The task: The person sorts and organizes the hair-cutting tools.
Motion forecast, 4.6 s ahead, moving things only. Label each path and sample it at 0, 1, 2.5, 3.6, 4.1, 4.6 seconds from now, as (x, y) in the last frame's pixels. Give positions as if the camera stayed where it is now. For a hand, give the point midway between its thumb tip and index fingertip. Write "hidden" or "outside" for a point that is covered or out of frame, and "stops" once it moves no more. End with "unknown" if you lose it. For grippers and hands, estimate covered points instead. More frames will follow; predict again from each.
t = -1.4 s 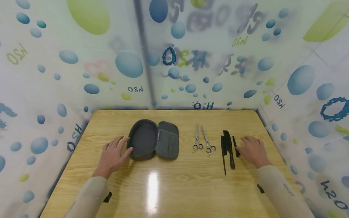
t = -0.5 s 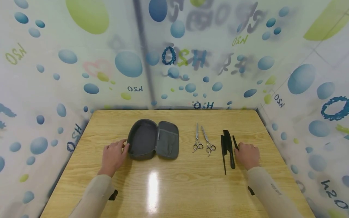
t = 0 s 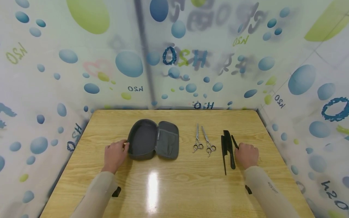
black hair clip: (236, 144) (214, 133) (173, 135) (159, 136) (151, 137) (147, 135)
left hand: (124, 142) (125, 142) (126, 142) (127, 142) (128, 141) (140, 145)
right hand: (236, 151) (213, 140) (171, 142) (155, 142) (148, 143) (144, 142)

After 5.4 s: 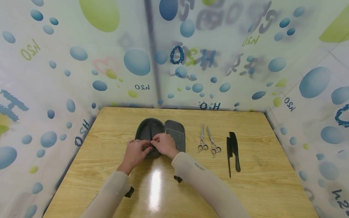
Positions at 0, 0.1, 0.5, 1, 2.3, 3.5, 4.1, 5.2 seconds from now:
black hair clip: (151, 134) (151, 134) (151, 137) (143, 133) stops
left hand: (149, 146) (148, 145) (144, 144) (135, 145) (138, 141) (139, 143) stops
right hand: (149, 141) (149, 141) (151, 141) (178, 137) (234, 150) (235, 155) stops

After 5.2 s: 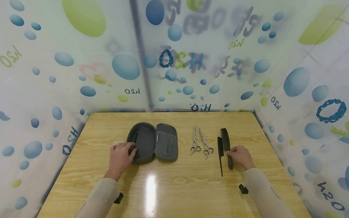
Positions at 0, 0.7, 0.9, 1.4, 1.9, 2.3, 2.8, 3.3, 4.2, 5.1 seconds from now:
wide black handled comb: (227, 148) (218, 143) (215, 142) (203, 141) (188, 140) (177, 140) (170, 140) (168, 140) (158, 139) (142, 140)
left hand: (132, 148) (134, 147) (134, 147) (139, 146) (149, 145) (155, 147) (162, 151) (164, 152) (156, 150) (139, 151)
right hand: (227, 155) (218, 147) (214, 146) (202, 145) (187, 145) (176, 146) (168, 146) (166, 146) (170, 148) (202, 145)

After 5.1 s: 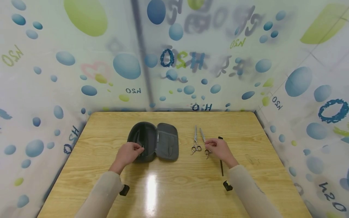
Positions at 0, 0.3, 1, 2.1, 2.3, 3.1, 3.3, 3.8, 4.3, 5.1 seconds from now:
black tail comb: (221, 162) (221, 162) (221, 162) (221, 162) (222, 155) (224, 155) (223, 155) (222, 156) (221, 155) (213, 147)
left hand: (140, 150) (140, 150) (139, 151) (140, 152) (140, 152) (140, 152) (140, 152) (141, 153) (142, 154) (148, 144)
right hand: (203, 145) (211, 146) (221, 151) (221, 155) (219, 156) (220, 161) (220, 161) (221, 163) (221, 163) (210, 152)

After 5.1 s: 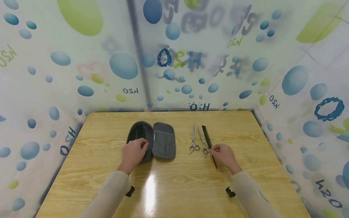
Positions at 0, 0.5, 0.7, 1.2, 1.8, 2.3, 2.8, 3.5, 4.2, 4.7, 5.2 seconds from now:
black tail comb: (210, 147) (187, 137) (181, 137) (179, 139) (175, 138) (156, 135) (140, 139) stops
left hand: (146, 144) (171, 150) (175, 150) (176, 153) (173, 152) (154, 147) (136, 152) (138, 152) (139, 153) (141, 153) (142, 152)
right hand: (208, 152) (184, 144) (178, 143) (175, 145) (174, 145) (188, 145) (200, 146) (204, 149) (205, 150) stops

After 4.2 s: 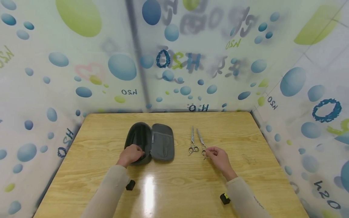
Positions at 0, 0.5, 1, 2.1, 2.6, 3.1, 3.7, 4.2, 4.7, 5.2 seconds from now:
silver hair scissors: (193, 142) (193, 142) (193, 142) (193, 142) (193, 142) (193, 142) (190, 143) (189, 143) (188, 144) (182, 147)
left hand: (138, 155) (140, 154) (141, 153) (147, 146) (152, 147) (154, 148) (155, 149) (155, 149) (156, 149) (161, 148)
right hand: (204, 151) (204, 151) (206, 151) (198, 151) (192, 146) (190, 146) (191, 147) (192, 148) (191, 149) (186, 150)

